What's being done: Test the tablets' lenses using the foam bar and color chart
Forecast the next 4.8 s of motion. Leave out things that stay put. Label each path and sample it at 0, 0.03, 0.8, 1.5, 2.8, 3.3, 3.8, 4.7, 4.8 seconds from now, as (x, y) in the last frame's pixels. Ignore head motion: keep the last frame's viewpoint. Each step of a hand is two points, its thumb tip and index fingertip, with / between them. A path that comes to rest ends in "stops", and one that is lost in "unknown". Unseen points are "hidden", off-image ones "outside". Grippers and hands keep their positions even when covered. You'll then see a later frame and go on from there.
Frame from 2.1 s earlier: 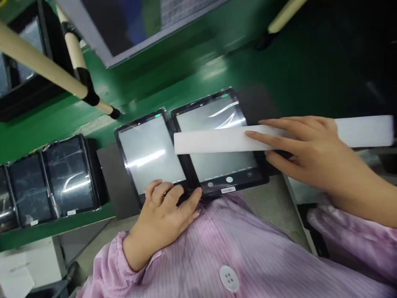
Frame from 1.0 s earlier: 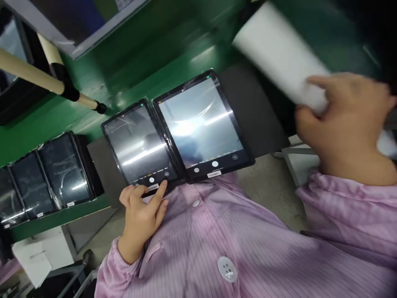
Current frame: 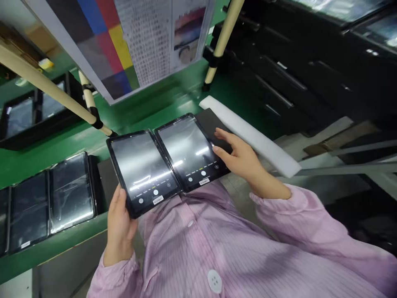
black tablet: (141, 171) (143, 172) (135, 111) (141, 112) (133, 178) (124, 193) stops
black tablet: (190, 152) (190, 152) (190, 152) (190, 152) (190, 152) (190, 152) (177, 121) (149, 113) (148, 113)
left hand: (123, 186)/(124, 179) (124, 186)/(124, 179) (149, 192)/(102, 164) (178, 169)/(100, 161) (108, 192)/(105, 179) (200, 181)/(176, 159) (169, 176)/(128, 155) unknown
right hand: (213, 148)/(213, 130) (210, 146)/(209, 130) (219, 111)/(181, 104) (218, 114)/(180, 117) (204, 130)/(198, 115) unknown

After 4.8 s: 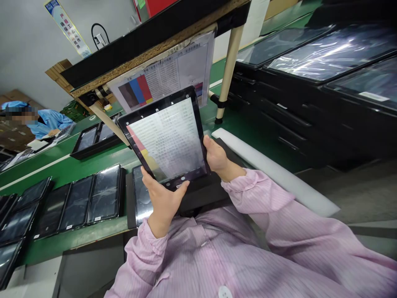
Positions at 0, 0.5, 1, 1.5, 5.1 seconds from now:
black tablet: (165, 141) (172, 146) (201, 152) (202, 171) (192, 165)
black tablet: (77, 202) (77, 202) (77, 202) (77, 202) (90, 196)
black tablet: (105, 194) (105, 194) (105, 194) (105, 194) (137, 190)
long black tray: (81, 204) (81, 204) (81, 204) (81, 204) (97, 198)
left hand: (187, 179)/(140, 167) (142, 176)/(137, 163) (165, 176)/(157, 165) (180, 192)/(171, 174) unknown
right hand: (204, 134)/(184, 144) (212, 136)/(184, 128) (229, 130)/(217, 104) (212, 154)/(202, 148) (157, 165)/(158, 177)

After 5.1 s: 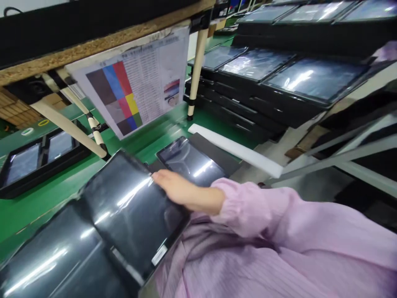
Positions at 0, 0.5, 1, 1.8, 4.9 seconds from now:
white foam bar: (234, 151) (234, 151) (224, 142) (237, 134) (190, 165)
black tablet: (56, 261) (173, 190) (168, 185) stops
black tablet: (133, 214) (211, 159) (207, 158) stops
long black tray: (71, 257) (177, 191) (174, 186) stops
right hand: (152, 173)/(154, 187) (221, 143)/(218, 146) (234, 154)/(233, 143) (244, 150)/(243, 133) (199, 165)/(193, 162)

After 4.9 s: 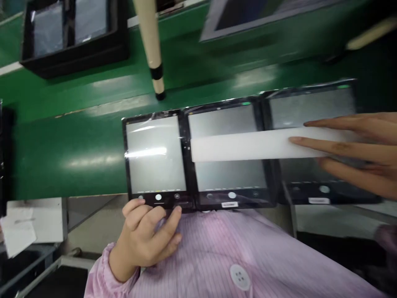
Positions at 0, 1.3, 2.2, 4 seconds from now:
white foam bar: (288, 143) outside outside hidden
black tablet: (156, 159) (156, 159) (156, 159) (151, 176)
left hand: (172, 230)/(179, 213) (369, 218)/(367, 200) (274, 226)/(270, 206) (112, 217)/(112, 180)
right hand: (314, 153)/(294, 142) outside (376, 157)/outside unknown

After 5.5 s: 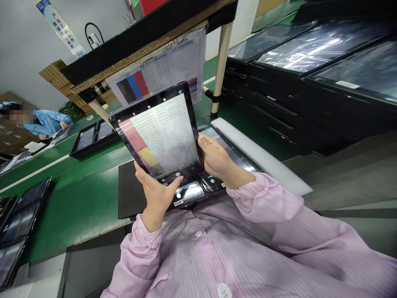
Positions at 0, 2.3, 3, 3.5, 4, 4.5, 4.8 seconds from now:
black tablet: (160, 138) (130, 193) stops
black tablet: (188, 192) (165, 151) (163, 138) (162, 139) (167, 157) (171, 175) (174, 178)
black tablet: (226, 156) (226, 156) (226, 156) (226, 156) (226, 156) (226, 156) (218, 159)
left hand: (180, 175)/(134, 161) (147, 200)/(145, 183) (178, 177)/(138, 167) (183, 178)/(138, 170) (139, 179)/(132, 166) (146, 185)/(141, 175) (152, 180)/(149, 173)
right hand: (197, 134)/(183, 139) (193, 128)/(182, 108) (203, 121)/(182, 128) (203, 121)/(177, 122) (210, 133)/(187, 105) (211, 122)/(205, 108) (210, 124)/(210, 132)

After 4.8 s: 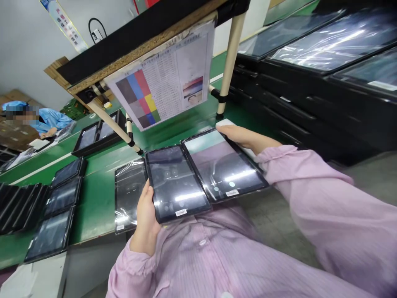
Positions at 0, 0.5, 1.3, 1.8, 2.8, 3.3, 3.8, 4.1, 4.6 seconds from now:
black tablet: (176, 182) (172, 173) stops
black tablet: (222, 164) (235, 164) (259, 167) (172, 145) (162, 143) (186, 165) (226, 160) (225, 158) (217, 156)
left hand: (152, 184)/(149, 176) (215, 208)/(227, 213) (206, 197)/(230, 202) (152, 190)/(147, 171) (178, 186)/(136, 172) (151, 183)/(147, 170) unknown
right hand: (215, 127)/(215, 134) (246, 124)/(238, 124) (293, 103)/(290, 88) (225, 108)/(195, 115) (204, 112)/(181, 121) unknown

